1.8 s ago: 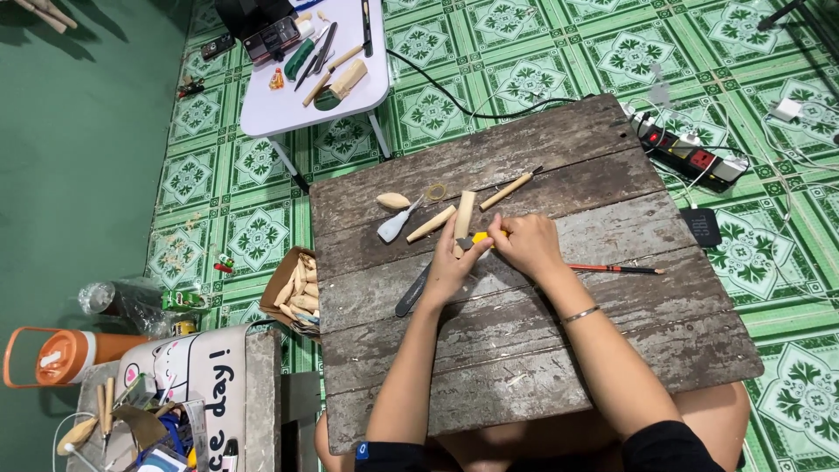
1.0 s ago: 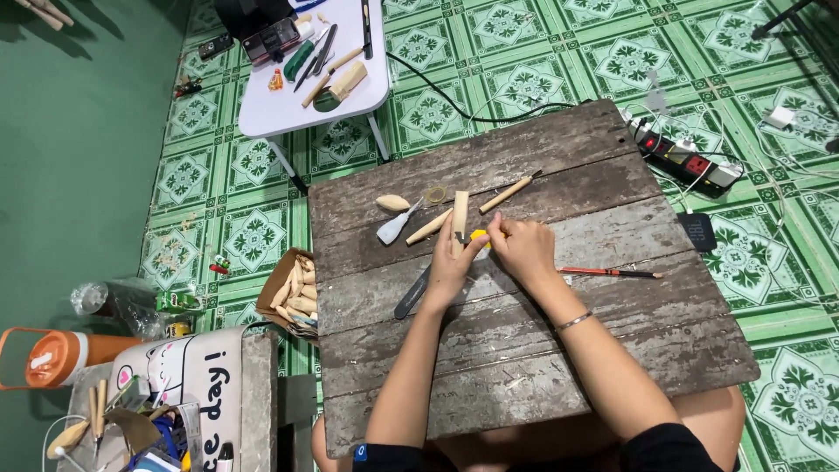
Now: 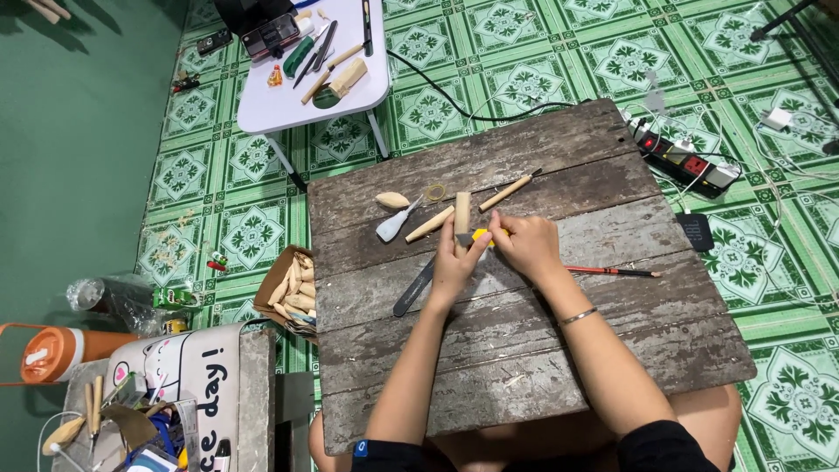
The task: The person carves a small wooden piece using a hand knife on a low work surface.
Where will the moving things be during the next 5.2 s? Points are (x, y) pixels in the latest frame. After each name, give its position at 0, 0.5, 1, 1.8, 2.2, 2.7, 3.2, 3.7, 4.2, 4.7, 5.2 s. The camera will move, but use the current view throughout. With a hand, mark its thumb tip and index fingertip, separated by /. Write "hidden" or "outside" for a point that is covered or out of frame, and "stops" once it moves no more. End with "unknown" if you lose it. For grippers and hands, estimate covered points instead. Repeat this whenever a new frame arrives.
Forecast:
small wooden block: (461, 219) (468, 225) stops
left hand: (489, 236)/(466, 211) (492, 255)/(475, 214) (494, 247)/(477, 218) (496, 239)/(478, 225) (495, 247)/(481, 223) (499, 243)/(476, 218) (492, 238)/(473, 215) (498, 236)/(479, 221) (492, 238)/(471, 209) (493, 234)/(481, 228) (500, 240)/(471, 207)
right hand: (492, 216)/(502, 237) (490, 225)/(503, 243) (497, 216)/(507, 242) (498, 212)/(506, 241) (499, 216)/(511, 245) (511, 211)/(518, 239) (498, 211)/(508, 240) (506, 209)/(514, 239) (491, 218)/(505, 245) (498, 210)/(507, 240) (499, 215)/(508, 243)

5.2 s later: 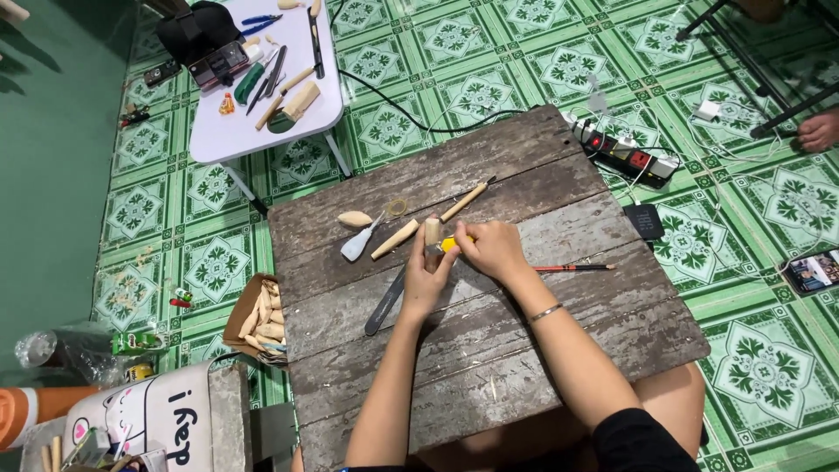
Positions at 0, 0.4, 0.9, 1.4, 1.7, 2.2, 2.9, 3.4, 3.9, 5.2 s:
left hand: (462, 248)/(432, 219) (458, 248)/(432, 224) (453, 244)/(431, 230) (455, 247)/(434, 228) (456, 245)/(436, 228) (451, 240)/(435, 232) (458, 237)/(435, 216) (457, 253)/(429, 222) (451, 240)/(435, 218) (460, 247)/(445, 232)

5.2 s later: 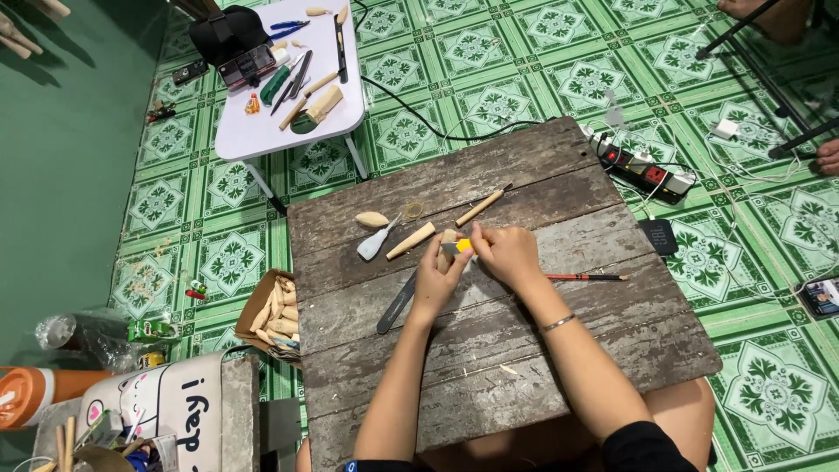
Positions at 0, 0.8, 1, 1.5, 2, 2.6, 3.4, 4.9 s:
left hand: (473, 251)/(459, 236) (476, 244)/(459, 235) (471, 241)/(462, 242) (478, 245)/(453, 220) (480, 249)/(455, 219) (482, 251)/(449, 216) (483, 248)/(446, 216) (478, 243)/(456, 220)

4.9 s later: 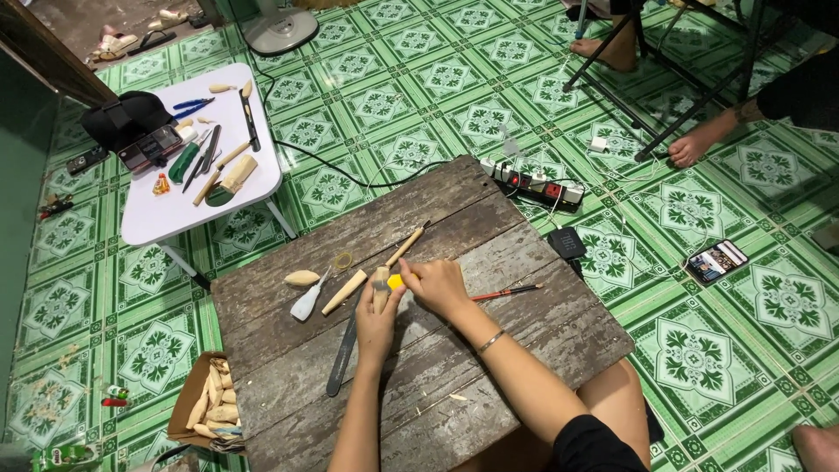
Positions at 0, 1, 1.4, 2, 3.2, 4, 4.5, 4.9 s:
left hand: (403, 287)/(379, 269) (400, 286)/(378, 270) (406, 295)/(376, 269) (406, 297)/(382, 278) (401, 291)/(383, 283) (404, 291)/(393, 312) (398, 292)/(391, 314) (397, 288)/(382, 316)

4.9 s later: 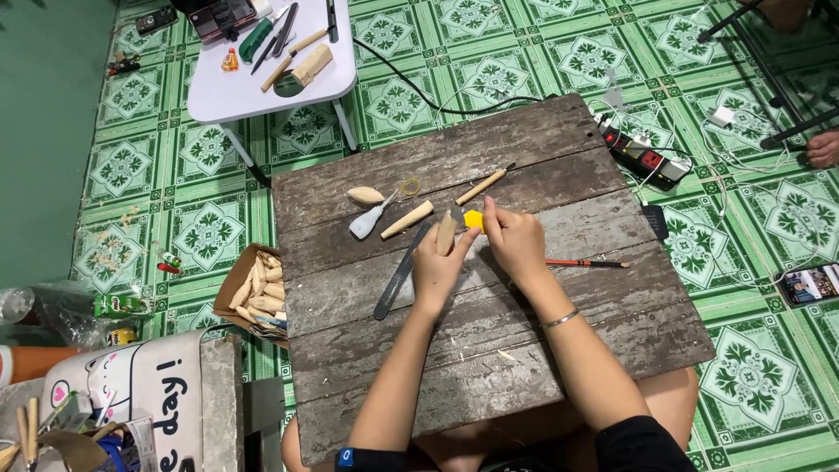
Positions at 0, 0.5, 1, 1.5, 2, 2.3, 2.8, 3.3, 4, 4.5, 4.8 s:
yellow utility knife: (475, 219) (471, 224) (484, 214) (471, 228) (487, 203) (482, 219) (481, 213) (468, 228) (467, 236) stops
left hand: (477, 227)/(454, 253) (477, 232)/(456, 251) (468, 229)/(455, 224) (474, 231)/(455, 230) (468, 231)/(453, 236) (467, 231)/(450, 237) (468, 233)/(448, 236) (432, 223)/(449, 211) (472, 253)/(453, 214) (478, 248)/(443, 209) (476, 253)/(448, 208)
right hand: (484, 203)/(494, 237) (484, 206)/(495, 236) (493, 198)/(500, 234) (483, 208)/(495, 242) (493, 195)/(496, 222) (482, 210)/(501, 233) (483, 204)/(504, 228) (465, 217)/(482, 236) (476, 221)/(488, 241) stops

